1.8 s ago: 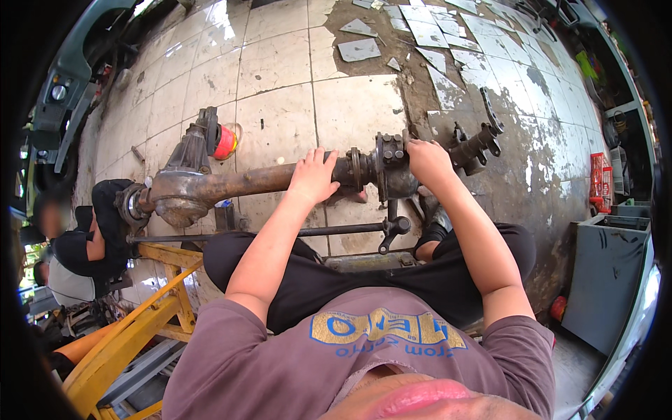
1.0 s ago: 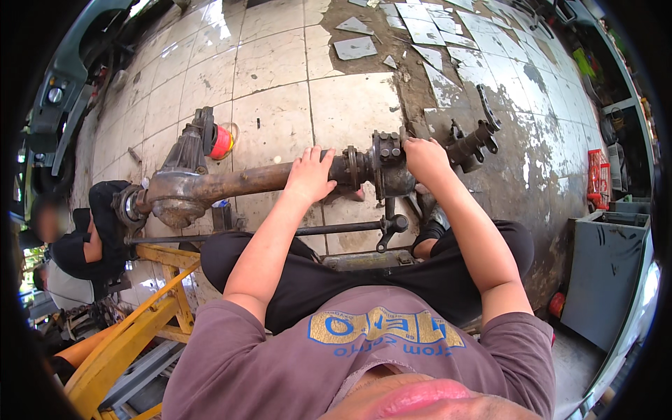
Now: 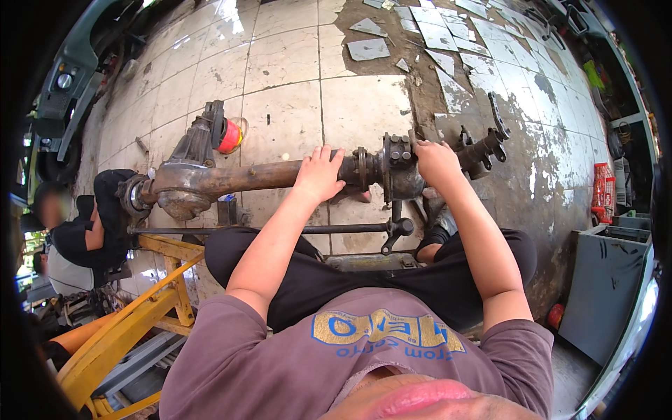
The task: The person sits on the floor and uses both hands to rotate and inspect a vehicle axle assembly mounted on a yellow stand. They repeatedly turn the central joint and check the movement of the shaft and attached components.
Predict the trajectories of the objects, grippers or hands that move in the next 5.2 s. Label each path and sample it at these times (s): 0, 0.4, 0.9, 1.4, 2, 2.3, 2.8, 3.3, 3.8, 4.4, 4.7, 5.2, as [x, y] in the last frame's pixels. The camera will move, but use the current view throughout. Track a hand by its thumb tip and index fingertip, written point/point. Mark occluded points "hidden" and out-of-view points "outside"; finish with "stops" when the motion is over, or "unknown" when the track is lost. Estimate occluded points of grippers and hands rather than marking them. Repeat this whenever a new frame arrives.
right hand: [423, 159]/[419, 158] [419, 162]/[419, 161] [426, 155]/[426, 152] [427, 163]/[423, 161] [423, 172]/[421, 170] [425, 180]/[420, 172] [418, 167]/[414, 150] [422, 172]/[416, 152] [421, 162]/[415, 153] [418, 164]/[414, 155] [418, 166]/[415, 154] [427, 164]/[420, 157]

